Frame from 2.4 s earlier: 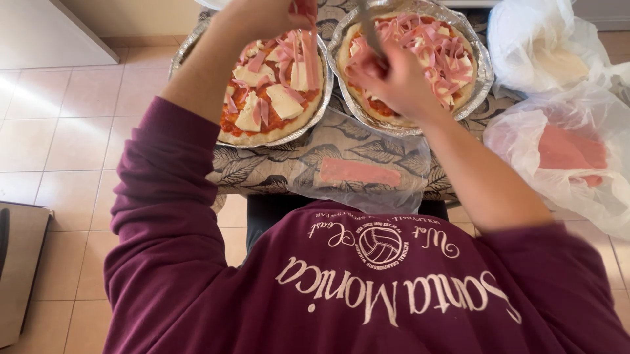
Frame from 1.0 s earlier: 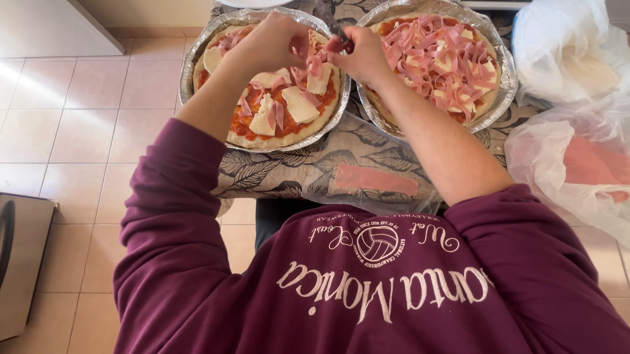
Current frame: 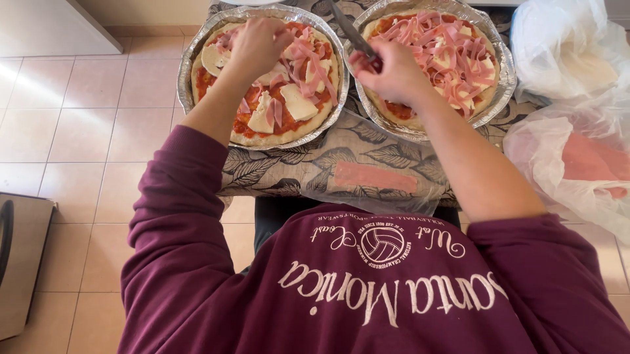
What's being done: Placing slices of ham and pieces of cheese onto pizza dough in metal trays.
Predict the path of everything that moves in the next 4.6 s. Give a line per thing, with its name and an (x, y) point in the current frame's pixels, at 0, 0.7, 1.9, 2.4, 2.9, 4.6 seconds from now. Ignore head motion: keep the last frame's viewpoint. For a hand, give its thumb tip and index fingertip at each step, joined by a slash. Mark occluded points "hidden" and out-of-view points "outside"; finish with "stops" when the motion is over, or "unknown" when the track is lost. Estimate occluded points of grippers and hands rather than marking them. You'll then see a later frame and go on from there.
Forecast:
small knife with dark red handle: (358, 41) (424, 144) (421, 144) (344, 25) outside (349, 30)
bunch of thin ham strips: (293, 49) (304, 63) (304, 63) (304, 63) hidden hidden
narrow stack of ham strips: (374, 178) hidden hidden hidden (222, 32) (245, 50)
left hand: (290, 36)/(283, 42) (409, 187)/(406, 191) unknown
right hand: (360, 77)/(354, 64) (419, 168)/(424, 150) (425, 176)/(417, 161) (332, 69)/(337, 59) (233, 11)/(240, 10) (318, 14)/(299, 19)

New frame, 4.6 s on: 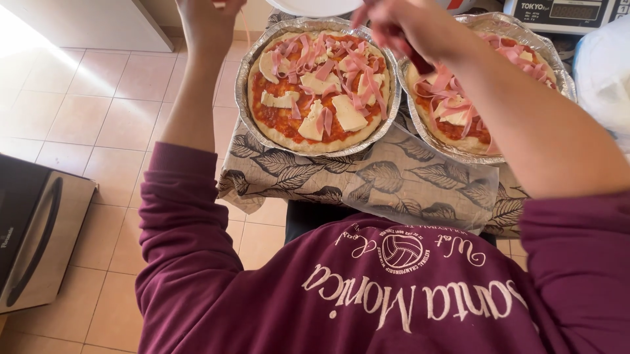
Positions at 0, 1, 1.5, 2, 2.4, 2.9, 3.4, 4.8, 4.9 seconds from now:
small knife with dark red handle: (406, 44) outside outside outside outside outside hidden (479, 135) (472, 132)
whole ham slice: outside outside outside outside outside outside outside (423, 170) (417, 172)
left hand: outside (251, 22)/(283, 31) (413, 169)/(437, 118) (391, 193)/(402, 163) (389, 189)/(399, 170) (387, 186)/(393, 177) (414, 204)/(423, 183) (391, 181)/(408, 149) (384, 172)/(392, 148)
right hand: (377, 27)/(356, 30) outside outside outside outside outside outside (464, 169)/(471, 157) (466, 166)/(474, 147)

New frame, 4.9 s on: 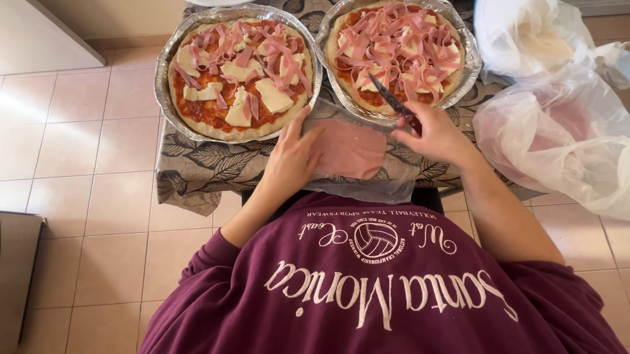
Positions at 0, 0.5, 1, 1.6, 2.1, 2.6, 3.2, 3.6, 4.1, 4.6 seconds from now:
small knife with dark red handle: (396, 103) (353, 121) (382, 127) (360, 126) (383, 132) (370, 134) (430, 150) (377, 139) (389, 141) (366, 133)
left hand: (319, 154)/(322, 128) (355, 189)/(362, 152) (354, 191)/(362, 154) (351, 191)/(349, 152) (352, 189)/(351, 153) (352, 185)/(351, 148) (349, 185)/(349, 148) (347, 190)/(342, 155) stops
right hand: (395, 137)/(400, 117) (376, 123)/(357, 116) (412, 135)/(386, 126) (385, 127)/(365, 122) (412, 137)/(388, 131) (405, 136)/(376, 129) (461, 158)/(436, 148) (400, 141)/(376, 137) (415, 148)/(395, 143) (393, 138)/(370, 130)

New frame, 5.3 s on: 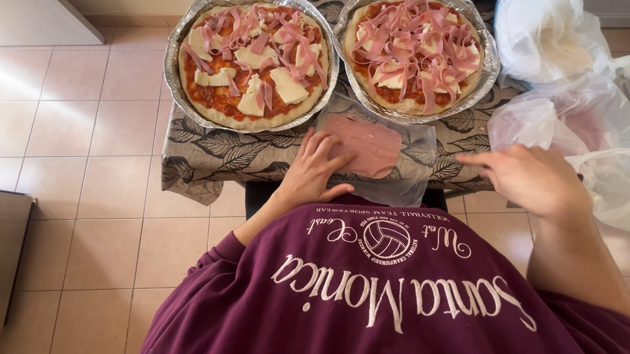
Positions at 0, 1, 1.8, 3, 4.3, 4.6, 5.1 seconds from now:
small knife with dark red handle: (463, 160) (412, 148) (434, 152) (355, 146) (462, 180) (362, 157) (427, 179)
left hand: (355, 187)/(353, 152) (352, 183)/(349, 157) (345, 181)/(346, 162) (336, 177)/(347, 165) (334, 174)/(343, 168) (329, 173)/(341, 171) (330, 174)/(339, 167)
right hand: (486, 171)/(461, 156) (448, 154)/(419, 146) (469, 161)/(443, 151) (382, 147)/(357, 135) (483, 189)/(463, 180) (393, 161)/(365, 154) (470, 194)/(429, 177)

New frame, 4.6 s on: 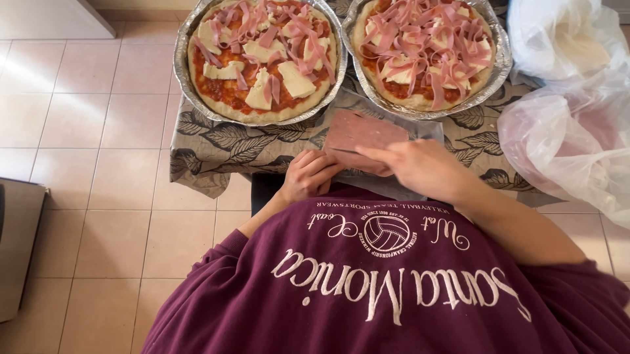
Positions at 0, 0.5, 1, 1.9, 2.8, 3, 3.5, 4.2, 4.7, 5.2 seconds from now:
small knife with dark red handle: (362, 152) (428, 175) (478, 170) (358, 149) (379, 153) (361, 154) (427, 161) (379, 156) (473, 175) (423, 116)
left hand: (329, 169)/(341, 167) (331, 170)/(339, 163) (358, 175)/(373, 128) (315, 163)/(329, 156) (319, 166)/(329, 159) (322, 169)/(332, 157) (325, 170)/(336, 156) (330, 176)/(339, 154) (330, 163)/(334, 153) (391, 134)/(403, 140)
right hand: (392, 156)/(365, 150) (471, 189)/(430, 173) (504, 179)/(475, 159) (383, 151)/(361, 147) (405, 155)/(382, 152) (389, 156)/(368, 151) (459, 167)/(434, 161) (412, 155)/(379, 151) (500, 187)/(473, 170) (435, 135)/(429, 107)

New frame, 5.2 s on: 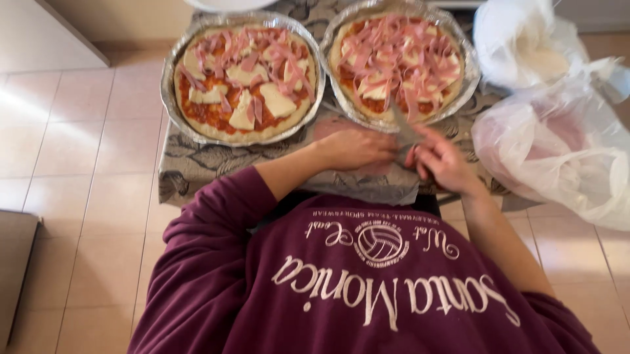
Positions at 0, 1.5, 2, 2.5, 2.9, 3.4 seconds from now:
small knife with dark red handle: (407, 132) (416, 138) stops
whole ham slice: (356, 146) (352, 165) stops
handful of long ham strips: hidden (267, 50) (223, 55) (191, 59) (196, 68) (212, 79)
left hand: (378, 150)/(390, 155) (273, 18)/(273, 17) unknown
right hand: (420, 149)/(412, 123) (425, 152)/(415, 134) stops

